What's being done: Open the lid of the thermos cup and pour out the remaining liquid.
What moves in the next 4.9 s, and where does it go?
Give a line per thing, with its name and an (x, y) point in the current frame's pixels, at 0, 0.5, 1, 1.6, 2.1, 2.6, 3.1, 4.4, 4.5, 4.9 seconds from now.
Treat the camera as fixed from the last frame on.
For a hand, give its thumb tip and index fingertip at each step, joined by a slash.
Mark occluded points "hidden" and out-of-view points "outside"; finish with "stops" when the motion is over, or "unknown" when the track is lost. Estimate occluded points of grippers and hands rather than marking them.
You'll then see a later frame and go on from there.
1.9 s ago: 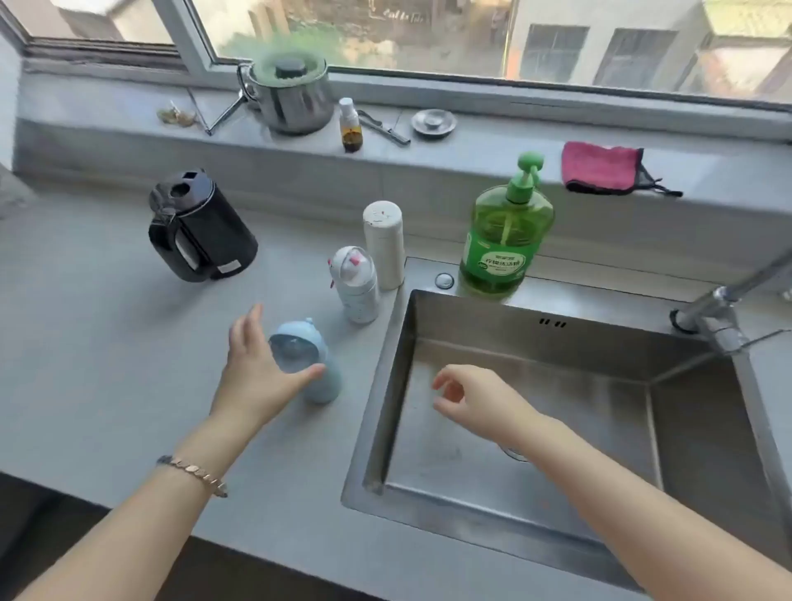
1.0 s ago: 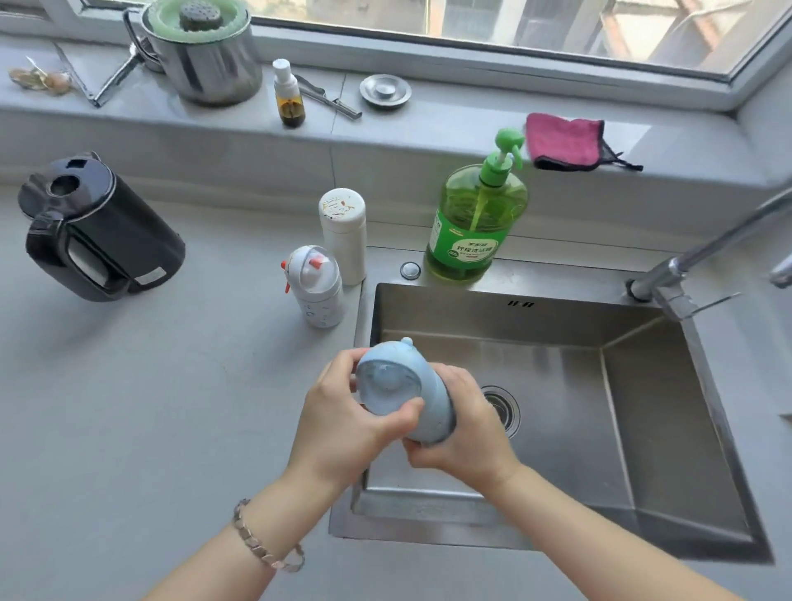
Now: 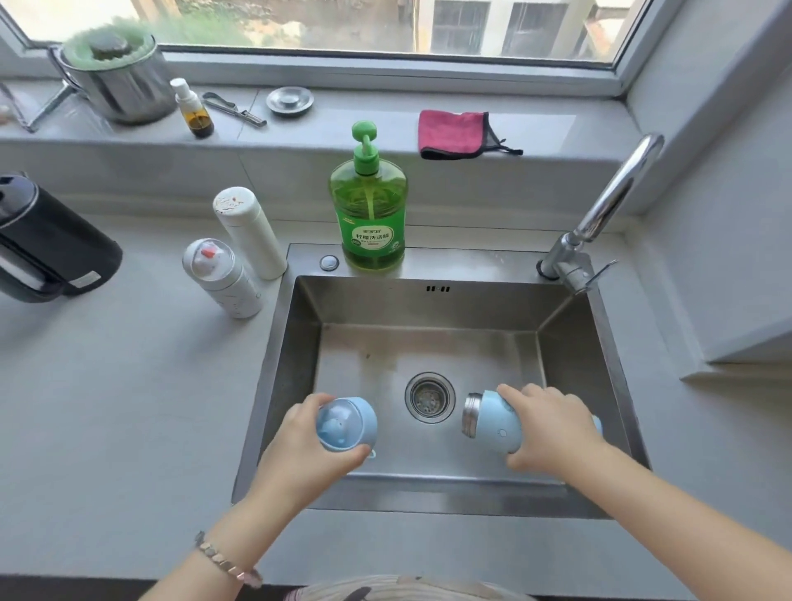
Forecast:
light blue thermos body: (530, 423) (518, 414) (375, 406) (189, 366) (199, 366) stops
light blue domed lid with strap: (346, 424) (309, 436) (122, 466) (144, 393) stops
short white patterned thermos body: (235, 294) (235, 294) (235, 294) (235, 294) (231, 294) (274, 310) (403, 435) (481, 435) (479, 434) (469, 425)
white domed lid with red loop: (210, 260) (210, 260) (210, 260) (210, 260) (208, 260) (228, 278) (347, 407) (287, 439) (282, 437) (266, 405)
left hand: (369, 445)/(341, 397) (331, 454)/(298, 414) (126, 455)/(97, 437) (161, 397)/(123, 367) (130, 345)/(135, 338) (158, 296)/(155, 249) (360, 443)/(381, 379) (309, 460)/(286, 412) (307, 457)/(280, 412) (294, 426)/(272, 373)
right hand: (504, 445)/(496, 385) (498, 439)/(487, 390) (363, 439)/(370, 380) (175, 392)/(185, 342) (205, 312)/(224, 260) (240, 328)/(243, 275) (375, 461)/(380, 398) (477, 460)/(476, 410) (481, 459)/(478, 408) (454, 447)/(461, 402)

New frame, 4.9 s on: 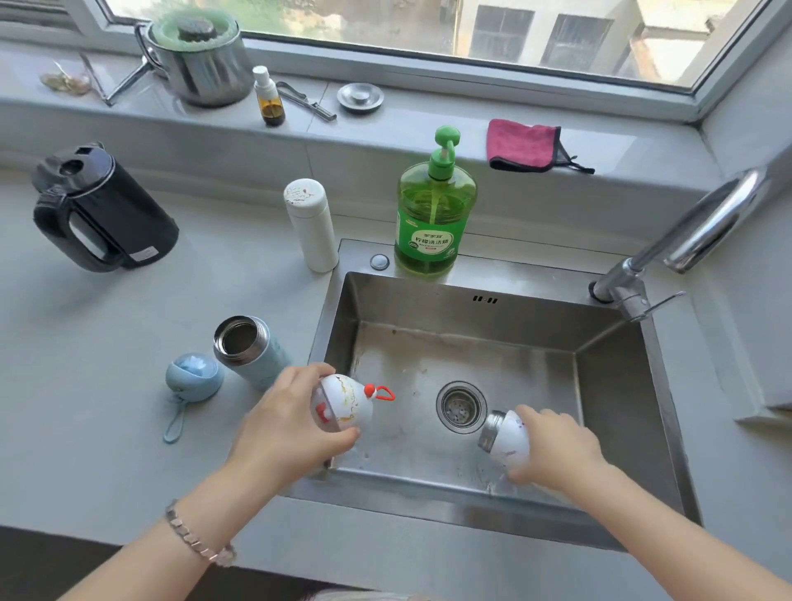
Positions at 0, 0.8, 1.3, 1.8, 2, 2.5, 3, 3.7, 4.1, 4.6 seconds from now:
short white patterned thermos body: (520, 444) (295, 290) (292, 304) stops
white domed lid with red loop: (342, 403) (206, 312) (205, 320) (200, 328) stops
tall white thermos body: (314, 234) (314, 234) (314, 234) (336, 243) (373, 307) (484, 460) (490, 463) (547, 453) (447, 453) (266, 419)
flat white patterned lid: (304, 195) (304, 195) (304, 195) (329, 207) (334, 278) (449, 443) (409, 457) (278, 459) (217, 460) (198, 449)
left hand: (361, 426)/(340, 370) (219, 322)/(206, 303) (215, 330)/(205, 298) (232, 247)/(224, 211) (323, 317)/(335, 218) (460, 499)/(491, 393) (441, 479)/(411, 414) (309, 467)/(280, 429) (246, 466)/(222, 429) (222, 456)/(198, 412)
right hand: (505, 464)/(513, 419) (273, 315)/(289, 273) (315, 268)/(349, 228) (311, 252)/(329, 216) (342, 329)/(344, 264) (452, 491)/(454, 414) (489, 493)/(473, 437) (518, 477)/(519, 434) (410, 472)/(413, 419) (219, 455)/(234, 396)

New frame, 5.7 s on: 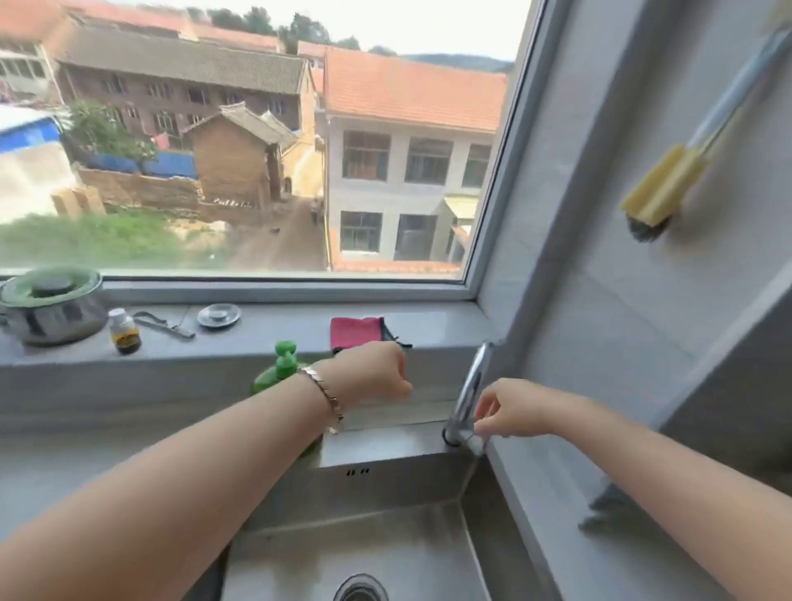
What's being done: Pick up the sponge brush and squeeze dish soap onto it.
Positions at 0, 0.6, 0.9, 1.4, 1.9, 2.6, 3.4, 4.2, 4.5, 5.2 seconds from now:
yellow sponge brush with blue handle: (693, 151) (723, 134) (719, 130) (608, 283) (384, 522) (327, 432) (310, 416) (329, 468) (329, 519) (353, 571)
left hand: (406, 383)/(401, 385) (531, 197)/(517, 202) (529, 189)/(516, 193) (564, 337)/(537, 311) (348, 541)/(343, 537) (282, 329)/(284, 323) (294, 341)/(290, 350) (319, 457)/(303, 456) (323, 574)/(328, 600) outside
right hand: (473, 428)/(476, 426) (692, 111)/(715, 127) (714, 108)/(719, 118) (572, 263)/(589, 282) (387, 516)/(380, 475) (318, 421)/(312, 424) (303, 398)/(297, 401) (323, 435)/(311, 439) (356, 457)/(344, 465) (371, 508)/(367, 513)

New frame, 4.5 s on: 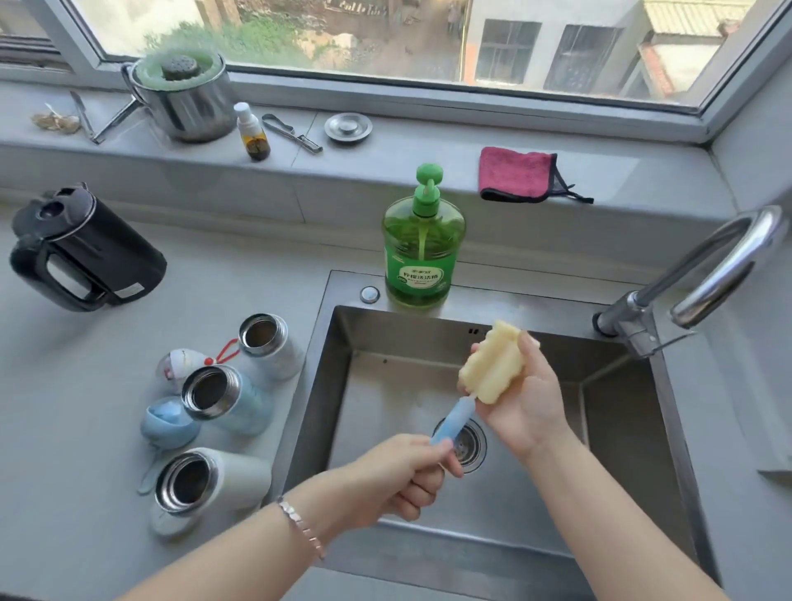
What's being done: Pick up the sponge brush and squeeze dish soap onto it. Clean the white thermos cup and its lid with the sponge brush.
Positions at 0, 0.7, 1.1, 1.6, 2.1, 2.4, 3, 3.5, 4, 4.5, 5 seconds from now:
tall white thermos body: (218, 481) (218, 481) (218, 481) (218, 481) (237, 465) (240, 466) (482, 435) (469, 416) (470, 422) (479, 413) (468, 410)
yellow sponge brush with blue handle: (471, 398) (488, 451) (491, 463) (476, 467) (469, 481) (484, 489) (562, 487) (523, 484) (499, 475) (532, 459) (547, 447)
left hand: (450, 439)/(454, 467) (450, 471)/(453, 503) (448, 477)/(449, 512) (447, 494)/(452, 534) (220, 512)/(200, 491) (226, 475)/(213, 492) (457, 464)/(470, 462) (446, 451)/(463, 445) (448, 463)/(468, 455) (439, 425)/(451, 440) (435, 419)/(445, 431)
right hand: (505, 330)/(489, 336) (511, 388)/(506, 393) (531, 395)/(514, 402) (487, 436)/(470, 440) (456, 478)/(459, 479) (467, 484)/(466, 483) (575, 503)/(547, 495) (536, 496)/(514, 497) (511, 481)/(490, 479) (535, 473)/(518, 455) (551, 461)/(532, 445)

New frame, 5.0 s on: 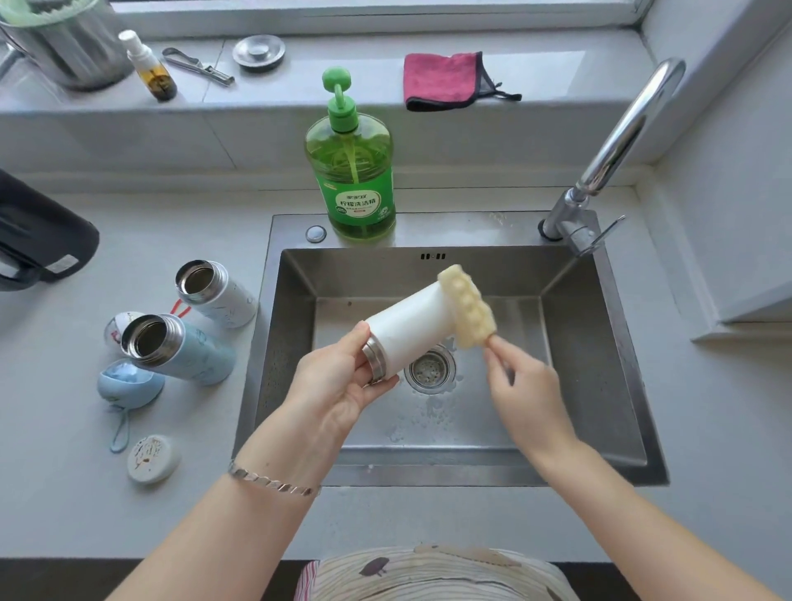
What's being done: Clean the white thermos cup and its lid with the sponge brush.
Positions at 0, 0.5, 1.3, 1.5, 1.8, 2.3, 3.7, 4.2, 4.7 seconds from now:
tall white thermos body: (418, 325) (418, 324) (446, 371) (454, 355) (433, 357) (417, 330) (406, 314) (413, 324) (433, 361)
yellow sponge brush with blue handle: (483, 337) (508, 344) (523, 347) (525, 340) (546, 318) (442, 376) (488, 352) (497, 346) (515, 325)
left hand: (371, 326)/(380, 335) (370, 327)/(379, 334) (388, 337)/(399, 351) (392, 345)/(407, 349) (386, 374)/(397, 360) (387, 359)/(392, 341) (363, 330)/(369, 337) (374, 337)/(382, 343) (371, 360)/(378, 366)
right hand: (486, 349)/(469, 339) (508, 357)/(489, 349) (500, 380)/(485, 350) (500, 360)/(491, 350) (545, 318)/(528, 324) (454, 391)/(434, 380) (484, 373)/(474, 349) (493, 367)/(481, 342) (493, 349)/(502, 319)

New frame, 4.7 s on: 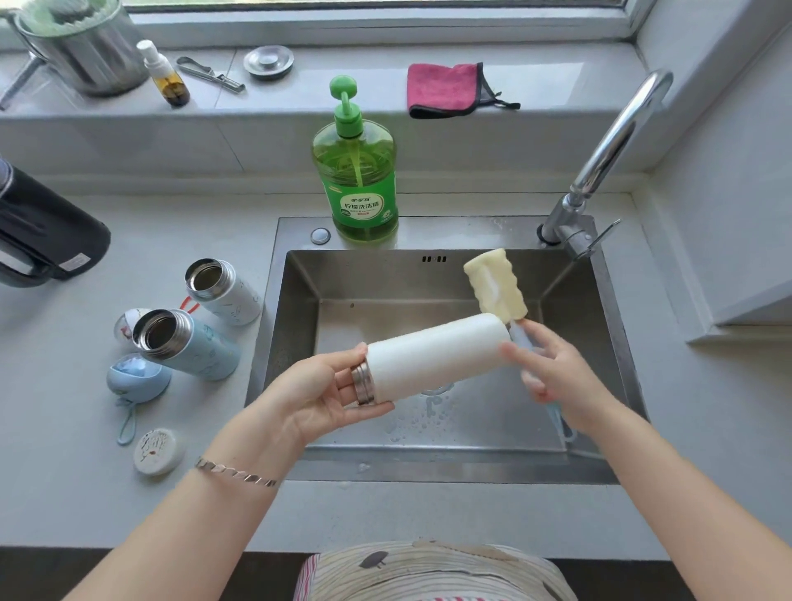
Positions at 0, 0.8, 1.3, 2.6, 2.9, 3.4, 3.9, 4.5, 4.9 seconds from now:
tall white thermos body: (433, 356) (423, 340) (426, 335) (418, 332) (428, 365) (430, 364) (393, 340) (399, 326) (393, 348)
yellow sponge brush with blue handle: (512, 322) (513, 323) (434, 367) (523, 328) (504, 335) (463, 323) (467, 364) (466, 369) (481, 349)
left hand: (374, 354)/(380, 360) (376, 344)/(396, 345) (382, 347)/(398, 341) (361, 338)/(373, 344) (359, 359)/(378, 369) (452, 396)/(440, 342) (430, 369)/(407, 313) (425, 354)/(405, 295) (424, 365)/(411, 308)
right hand: (491, 345)/(500, 317) (517, 330)/(497, 324) (451, 382)/(428, 354) (512, 332)/(510, 322) (480, 341)/(478, 348) (415, 373)/(446, 318) (472, 384)/(456, 362) (472, 387)/(457, 360) (483, 371)/(466, 337)

